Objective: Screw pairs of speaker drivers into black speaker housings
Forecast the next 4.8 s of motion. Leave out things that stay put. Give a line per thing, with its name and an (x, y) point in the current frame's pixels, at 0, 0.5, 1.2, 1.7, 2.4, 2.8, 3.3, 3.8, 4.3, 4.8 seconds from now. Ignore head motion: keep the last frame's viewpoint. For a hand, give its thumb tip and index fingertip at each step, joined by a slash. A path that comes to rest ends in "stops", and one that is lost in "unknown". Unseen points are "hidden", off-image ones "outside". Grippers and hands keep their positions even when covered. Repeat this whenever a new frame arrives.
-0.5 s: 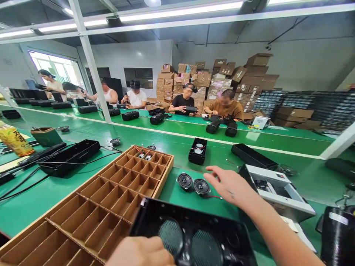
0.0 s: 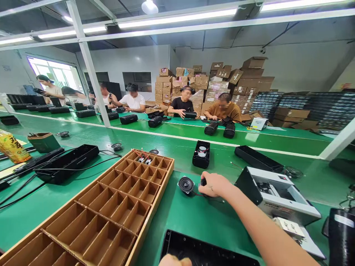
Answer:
round speaker driver with wire: (186, 185) (190, 184) (194, 187) (193, 199) (188, 203) (189, 212) (192, 220) (188, 209) (189, 214) (192, 264)
round speaker driver with wire: (204, 185) (222, 195) (226, 213) (223, 213) (231, 218) (228, 217) (228, 222) (220, 200) (219, 208) outside
right hand: (199, 185)/(202, 181) (222, 197)/(220, 186) (225, 217)/(226, 207) (225, 219)/(227, 208) (251, 211)/(241, 208) (228, 212)/(221, 209) (221, 216)/(228, 214) (218, 202)/(219, 194) (215, 212)/(215, 201) outside

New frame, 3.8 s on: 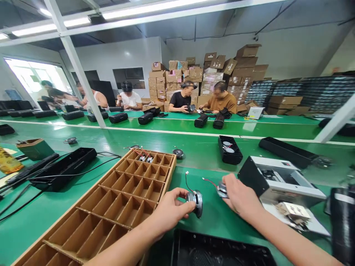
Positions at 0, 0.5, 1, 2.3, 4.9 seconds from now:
round speaker driver with wire: (195, 203) (196, 208) (204, 258) outside (225, 253)
round speaker driver with wire: (224, 191) (224, 199) outside outside outside
black electric screwdriver: (344, 225) (344, 225) (344, 225) (344, 225) outside
left hand: (200, 205)/(191, 200) (198, 214)/(195, 199) outside/(203, 242) outside outside/(256, 265)
right hand: (223, 193)/(222, 185) (221, 203)/(219, 193) outside/(261, 253) outside/(238, 261) outside/(354, 165)

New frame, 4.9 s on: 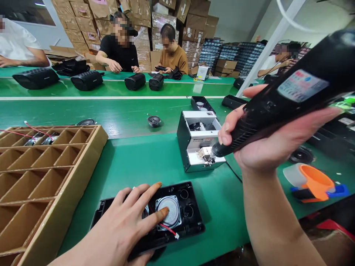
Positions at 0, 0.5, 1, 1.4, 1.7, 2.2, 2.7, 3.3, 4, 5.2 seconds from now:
black electric screwdriver: (286, 100) (260, 128) (229, 161) (215, 152) (211, 152) (209, 156) (206, 154) (244, 148) hidden (200, 153)
left hand: (138, 241)/(169, 212) (137, 247)/(169, 213) (143, 247)/(170, 211) (144, 244)/(169, 211) (144, 245)/(170, 211) (143, 245)/(170, 211) (140, 246)/(169, 213) (154, 254)/(169, 211) (171, 230)/(171, 208) (166, 244)/(170, 206)

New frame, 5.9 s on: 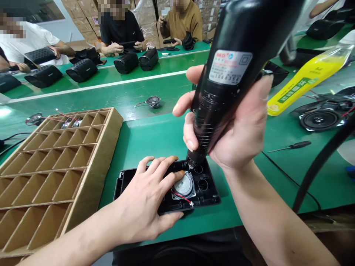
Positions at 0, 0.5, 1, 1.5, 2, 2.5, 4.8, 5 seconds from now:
black electric screwdriver: (222, 85) (216, 91) (220, 92) (224, 93) (227, 94) (236, 90) hidden hidden
left hand: (179, 209)/(183, 178) (180, 210)/(183, 178) (179, 210)/(183, 178) (179, 209)/(183, 178) (179, 209)/(184, 178) (179, 209)/(184, 178) (194, 185)/(189, 190) (190, 183)/(190, 194)

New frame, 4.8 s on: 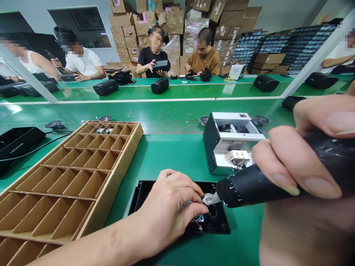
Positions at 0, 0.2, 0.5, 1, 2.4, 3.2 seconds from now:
black electric screwdriver: hidden hidden hidden (289, 142) (240, 140) (234, 150)
left hand: (208, 207)/(203, 211) (205, 205)/(204, 215) (209, 208)/(205, 209) (186, 218)/(196, 195) (194, 215)/(195, 194) (193, 214)/(196, 198)

